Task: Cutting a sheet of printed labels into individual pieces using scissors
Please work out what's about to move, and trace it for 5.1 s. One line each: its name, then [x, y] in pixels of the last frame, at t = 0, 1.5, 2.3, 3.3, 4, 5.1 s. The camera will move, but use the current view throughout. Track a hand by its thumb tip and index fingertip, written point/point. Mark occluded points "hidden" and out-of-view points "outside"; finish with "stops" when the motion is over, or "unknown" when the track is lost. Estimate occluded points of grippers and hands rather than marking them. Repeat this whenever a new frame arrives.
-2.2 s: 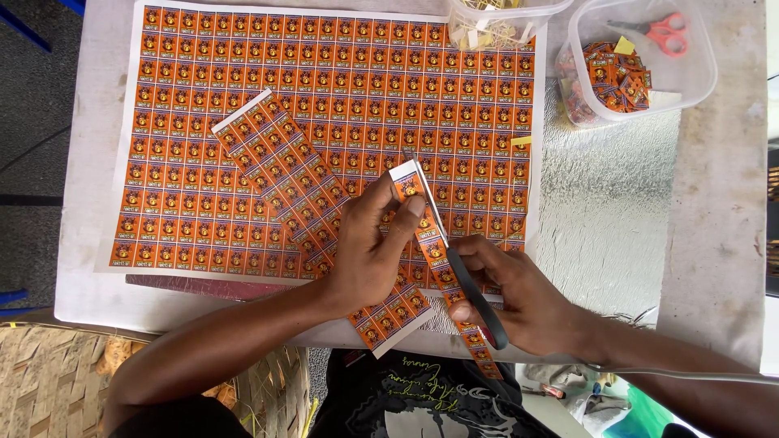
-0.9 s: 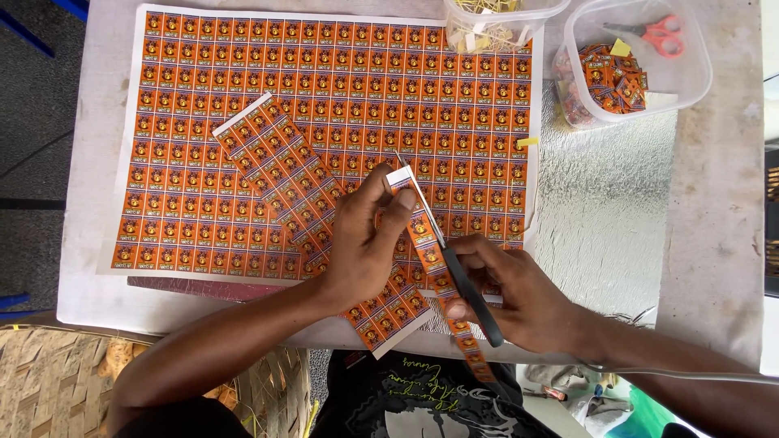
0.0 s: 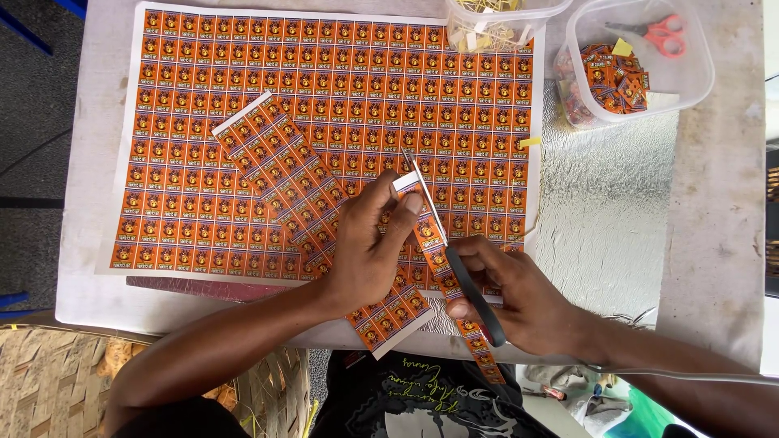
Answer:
large black-handled scissors: [452, 253] [449, 251] [465, 226] [470, 224] [464, 256] [468, 240]
narrow strip of orange labels: [444, 275] [444, 279] [451, 275] [302, 246] [244, 202] [276, 227]
left hand: [410, 200]/[421, 212] [410, 199]/[415, 216] [429, 205]/[426, 213] [362, 128]/[364, 121] [375, 138]/[358, 145] [388, 164]/[386, 171]
right hand: [449, 300]/[441, 262] [446, 298]/[438, 261] [458, 276]/[451, 240] [483, 276]/[460, 242] [485, 322]/[454, 279] [504, 297]/[454, 270]

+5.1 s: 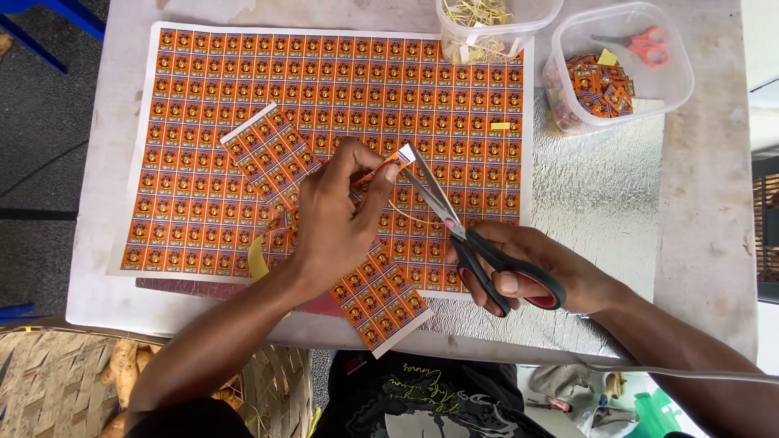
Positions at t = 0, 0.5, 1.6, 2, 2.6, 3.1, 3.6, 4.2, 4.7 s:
narrow strip of orange labels: [280, 225] [284, 234] [290, 237] [290, 237] [291, 235] [294, 238] stops
left hand: [385, 166]/[384, 172] [402, 179]/[401, 191] [405, 185]/[404, 195] [404, 186]/[405, 194] [404, 182]/[403, 193] [410, 189]/[409, 202] [411, 188]/[410, 201] [414, 193]/[413, 204] [416, 192]/[412, 206]
right hand: [494, 287]/[450, 266] [469, 286]/[445, 252] [459, 283]/[441, 247] [459, 281]/[443, 248] [457, 280]/[441, 246] [461, 286]/[443, 250] [457, 280]/[441, 248] stops

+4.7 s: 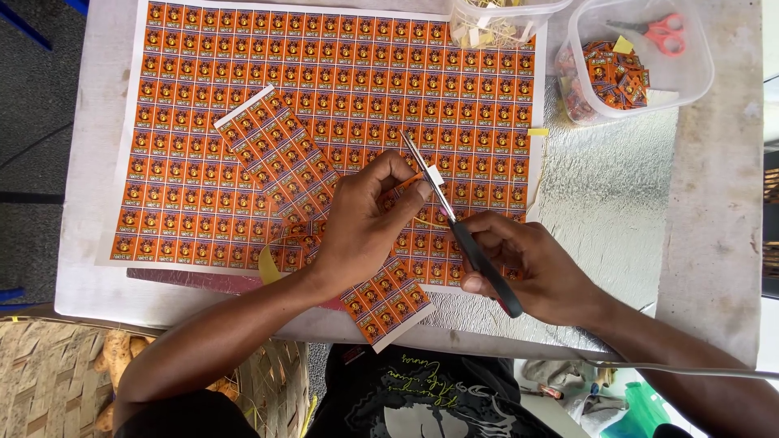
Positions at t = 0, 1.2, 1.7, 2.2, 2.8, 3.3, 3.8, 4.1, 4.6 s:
large black-handled scissors: [456, 226] [520, 176] [512, 183] [518, 105] [646, 48] [678, 40] [611, 65] [539, 104] [542, 106]
narrow strip of orange labels: [299, 234] [303, 226] [321, 244] [418, 188] [413, 108] [402, 80] [373, 111] [367, 182] [329, 171]
left hand: [423, 186]/[419, 200] [430, 196]/[439, 202] [451, 238]/[463, 224] [409, 203]/[406, 192] [331, 113]/[314, 112] [242, 56]/[213, 60] [191, 99]/[333, 31] [431, 204]/[460, 156] [420, 113]/[441, 115]
right hand: [464, 277]/[451, 244] [486, 242]/[489, 183] [471, 245]/[489, 187] [491, 184]/[501, 124] [577, 119]/[609, 72] [594, 103]/[636, 73] [544, 137]/[573, 94] [491, 178]/[512, 129] [505, 170]/[514, 129]

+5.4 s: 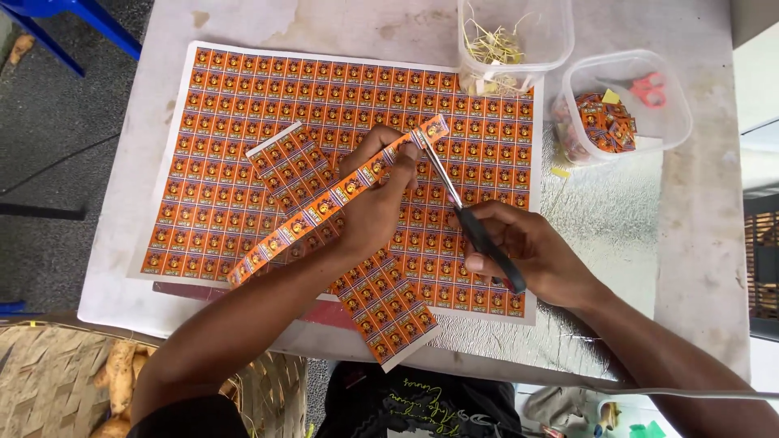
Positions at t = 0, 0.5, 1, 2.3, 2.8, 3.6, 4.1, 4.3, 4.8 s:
narrow strip of orange labels: [331, 201] [341, 205] [342, 206] [343, 203] [344, 206] [347, 207] [348, 207] [349, 207] [339, 214]
left hand: [408, 147]/[414, 161] [412, 151]/[415, 170] [412, 154]/[414, 169] [413, 152]/[416, 168] [416, 157]/[419, 173] stops

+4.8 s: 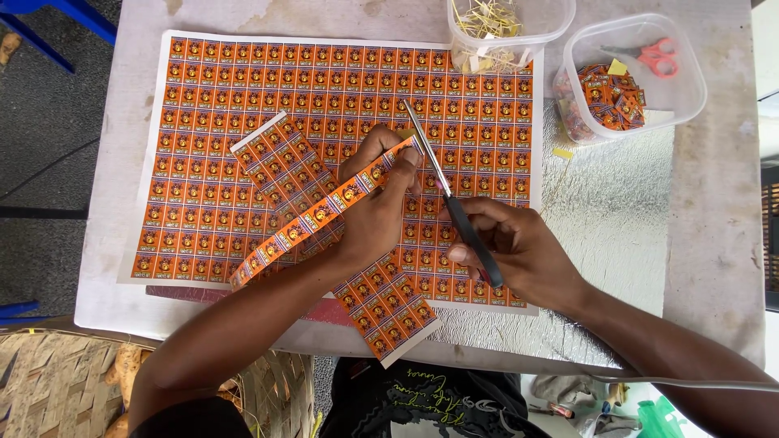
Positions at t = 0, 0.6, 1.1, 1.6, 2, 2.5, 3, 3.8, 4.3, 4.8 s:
left hand: [409, 152]/[408, 170] [402, 144]/[405, 161] [404, 145]/[407, 161] [404, 144]/[407, 160] [404, 144]/[407, 161] [409, 147]/[410, 166] [406, 146]/[409, 165] [425, 157]/[423, 176] stops

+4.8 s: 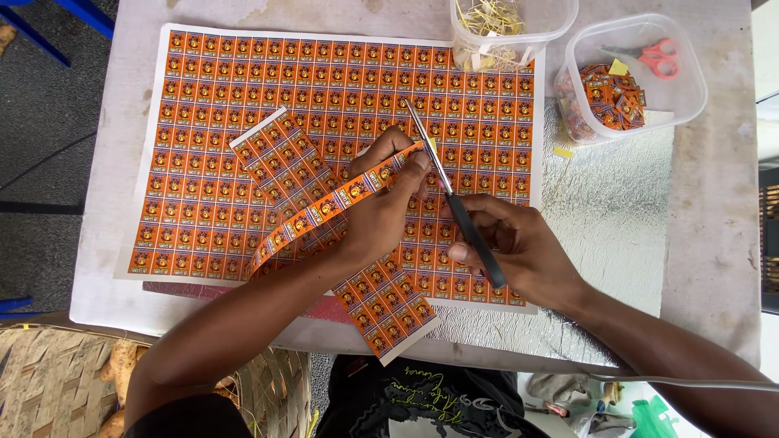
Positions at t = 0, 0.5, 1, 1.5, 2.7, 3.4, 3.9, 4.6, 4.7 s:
large black-handled scissors: [452, 198] [469, 189] [459, 192] [472, 184] [456, 201] stops
narrow strip of orange labels: [332, 204] [327, 196] [330, 183] [327, 180] [343, 195] stops
left hand: [422, 153]/[422, 172] [405, 138]/[401, 146] [402, 140]/[414, 134] [390, 128]/[391, 130] [405, 139]/[408, 155] stops
right hand: [452, 248]/[441, 210] [465, 239]/[455, 203] [457, 246]/[447, 206] [470, 236]/[458, 194] [461, 251]/[446, 211] [462, 253]/[447, 219] stops

